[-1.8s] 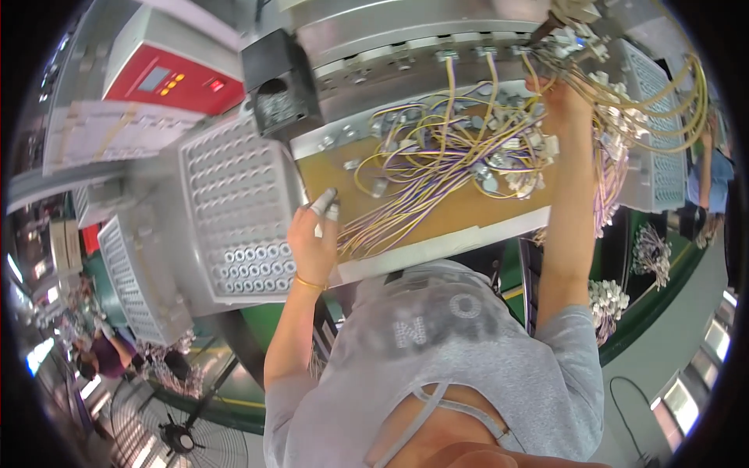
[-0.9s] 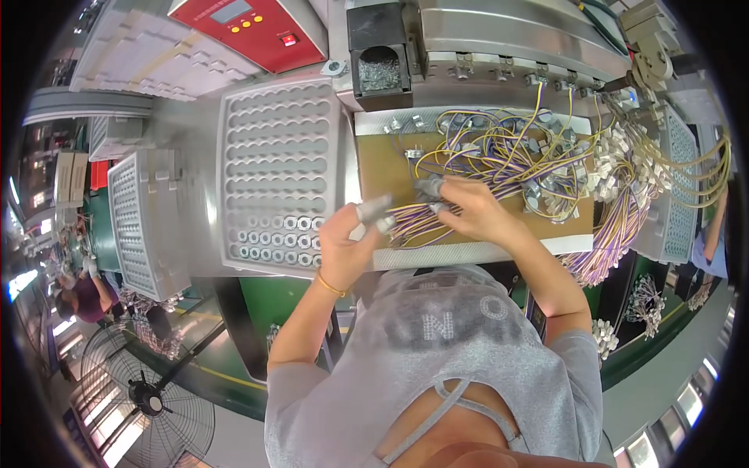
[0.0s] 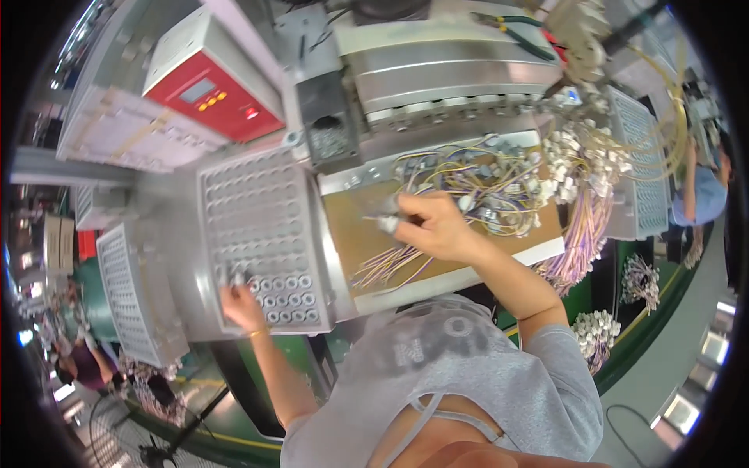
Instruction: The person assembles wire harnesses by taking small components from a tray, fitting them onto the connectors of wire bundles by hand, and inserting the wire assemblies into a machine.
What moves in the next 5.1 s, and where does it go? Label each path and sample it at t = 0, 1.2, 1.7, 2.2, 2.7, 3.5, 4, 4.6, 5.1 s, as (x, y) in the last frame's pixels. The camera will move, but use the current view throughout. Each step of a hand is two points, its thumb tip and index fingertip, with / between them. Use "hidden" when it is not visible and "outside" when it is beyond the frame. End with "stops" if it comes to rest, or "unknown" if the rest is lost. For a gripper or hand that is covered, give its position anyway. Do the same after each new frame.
yellow and purple wire harness: (396, 219) (400, 216) (421, 167) (409, 152) stops
yellow and purple wire harness: hidden hidden hidden (388, 244) (400, 223) (393, 226) (403, 229) (459, 170) (443, 150)
small round metal component: (238, 281) (380, 216) (408, 134) (401, 123) stops
small round metal component: hidden (234, 303) (234, 303) (234, 303) (237, 292) (355, 234) (383, 235) (453, 136) (439, 116)
left hand: (246, 279)/(232, 272) (383, 228)/(383, 200) (402, 255)/(407, 239) (344, 249)/(346, 234) (243, 287)/(232, 289) (353, 244)/(345, 218) (381, 246)/(378, 218) (412, 255)/(416, 233) (369, 251)/(374, 237)
right hand: (390, 224)/(391, 219) (394, 215)/(392, 212) (419, 138)/(415, 147) (379, 243)/(378, 225) (386, 237)/(390, 226) (391, 231)/(394, 226) (400, 236)/(408, 232) (458, 147)/(450, 147) (455, 131)/(446, 136)

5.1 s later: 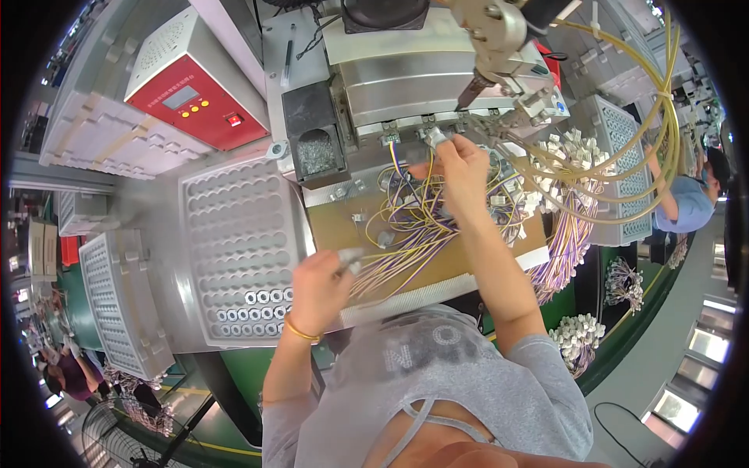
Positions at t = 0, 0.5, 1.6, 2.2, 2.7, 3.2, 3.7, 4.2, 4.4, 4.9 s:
yellow and purple wire harness: hidden (391, 244) (402, 245) (418, 227) (472, 168) (468, 156) hidden hidden hidden hidden
small round metal component: hidden (263, 262) (380, 255) (401, 223) (467, 138) (462, 131) hidden hidden hidden hidden
small round metal component: hidden hidden hidden hidden hidden hidden (240, 291) (295, 266) (360, 256) (390, 254)
left hand: (355, 266)/(360, 251) (274, 270)/(262, 255) (375, 264)/(366, 232) (400, 252)/(395, 216) (410, 280)/(416, 266) (337, 275)/(344, 258) (259, 285)/(246, 277) (293, 270)/(283, 251) (359, 264)/(350, 234) (380, 261)/(376, 237)
right hand: (443, 144)/(433, 149) (400, 245)/(392, 231) (395, 257)/(402, 248) (420, 220)/(413, 216) (477, 148)/(476, 152) (479, 143)/(476, 158) (398, 261)/(390, 251) (387, 250)/(384, 246) (388, 251)/(388, 247) (397, 254)/(406, 252)

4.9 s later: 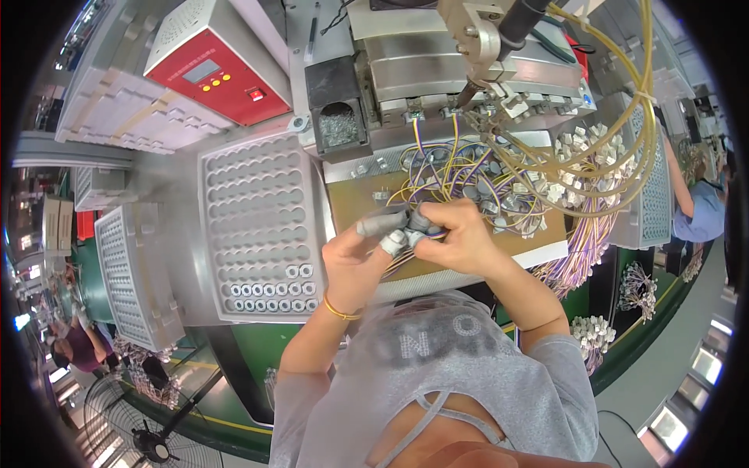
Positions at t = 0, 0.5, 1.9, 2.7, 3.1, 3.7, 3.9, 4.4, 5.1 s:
yellow and purple wire harness: (426, 229) (500, 186) hidden hidden hidden hidden hidden hidden (538, 135)
yellow and purple wire harness: hidden hidden (420, 249) (427, 238) (440, 239) (555, 183) (545, 156) (524, 148) hidden
small round metal component: (408, 234) (490, 165) hidden hidden hidden hidden hidden hidden (517, 110)
small round metal component: hidden hidden (286, 276) (400, 239) (422, 238) (559, 153) (544, 127) (526, 119) hidden
left hand: (397, 240)/(395, 216) (427, 241)/(425, 213) (290, 279)/(275, 268) (401, 251)/(393, 215) (413, 246)/(414, 221) (460, 228)/(453, 187) (449, 237)/(449, 208) (397, 234)/(399, 221) (336, 273)/(340, 252)
right hand: (416, 235)/(425, 233) (485, 175)/(486, 169) (419, 257)/(412, 242) (427, 243)/(431, 239) (433, 249)/(449, 242) (564, 151)/(563, 156) (550, 131)/(549, 133) (540, 118)/(535, 132) (404, 254)/(395, 239)

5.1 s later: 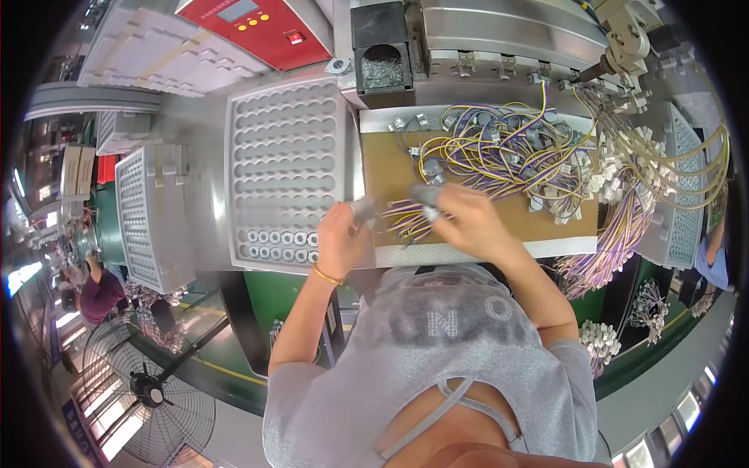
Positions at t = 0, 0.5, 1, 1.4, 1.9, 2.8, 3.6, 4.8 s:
yellow and purple wire harness: (421, 206) (517, 210) (505, 200) (502, 195) (512, 209) (628, 165) (619, 145) hidden
small round metal component: (312, 239) (312, 239) (312, 204) (472, 186) (500, 204) (626, 139) (614, 123) hidden
left hand: (360, 226)/(368, 205) (308, 224)/(297, 210) (317, 208)/(311, 198) (451, 201)/(449, 165) (470, 210)/(477, 180) (463, 201)/(463, 202) (408, 207)/(421, 198) (250, 231)/(237, 233)
right hand: (436, 215)/(429, 198) (499, 218)/(503, 211) (481, 204)/(499, 204) (488, 197)/(489, 191) (490, 211)/(504, 211) (638, 146)/(633, 149) (617, 122)/(615, 124) (433, 181)/(435, 171)

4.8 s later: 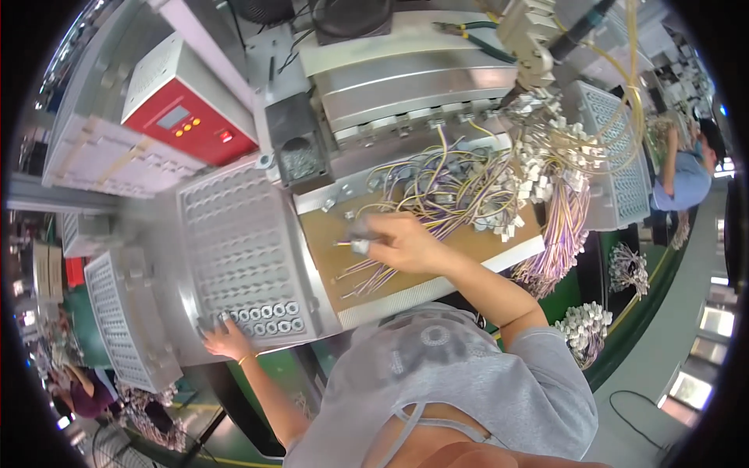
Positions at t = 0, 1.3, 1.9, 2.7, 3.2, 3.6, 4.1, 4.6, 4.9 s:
yellow and purple wire harness: (366, 240) (378, 240) (395, 179) (384, 169) stops
yellow and purple wire harness: hidden hidden hidden (382, 235) (378, 234) (388, 232) (398, 238) (396, 246) (386, 240)
small round metal component: (217, 324) (360, 242) (380, 149) (372, 139) stops
small round metal component: hidden hidden hidden hidden (230, 316) (347, 244) (373, 245) (380, 245) (366, 239)
left hand: (225, 320)/(213, 323) (359, 248)/(356, 229) (390, 258)/(393, 248) (311, 261)/(301, 251) (235, 313)/(223, 313) (344, 250)/(334, 225) (373, 258)/(363, 226) (371, 254)/(367, 235) (360, 244)/(363, 220)
right hand: (369, 242)/(369, 233) (378, 249)/(386, 244) (398, 156)/(399, 162) (383, 245)/(379, 235) (376, 244)/(384, 235) (382, 240)/(389, 237) (392, 244)/(406, 237) (387, 261)/(396, 247) (379, 247)/(375, 238)

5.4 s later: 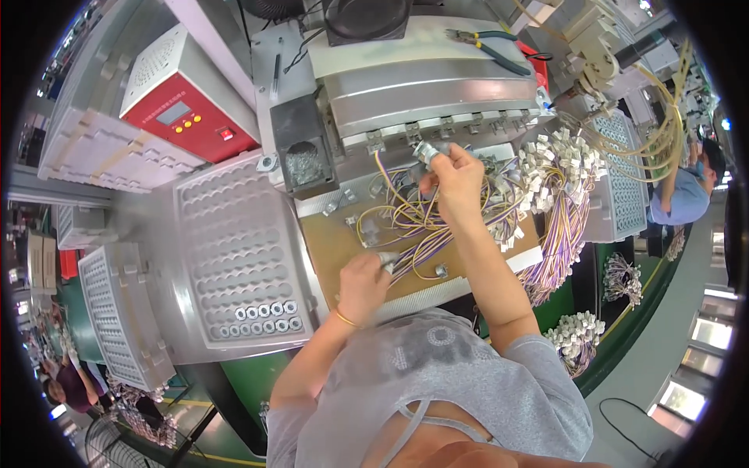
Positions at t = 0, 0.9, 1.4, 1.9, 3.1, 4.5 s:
yellow and purple wire harness: (432, 180) (420, 168) stops
yellow and purple wire harness: hidden (360, 273) (383, 232) (371, 244) (403, 250) (470, 178)
small round metal component: hidden hidden (233, 315) (362, 271) (373, 256) (466, 147)
left hand: (383, 266)/(388, 256) (332, 283)/(335, 258) (244, 314)/(228, 313) (363, 286)/(357, 268) (377, 267)/(366, 234) (410, 245)/(405, 215)
right hand: (430, 154)/(426, 161) (379, 273)/(376, 264) (382, 234)/(374, 229) (374, 250)/(367, 241) (407, 253)/(401, 244) (474, 151)/(472, 155)

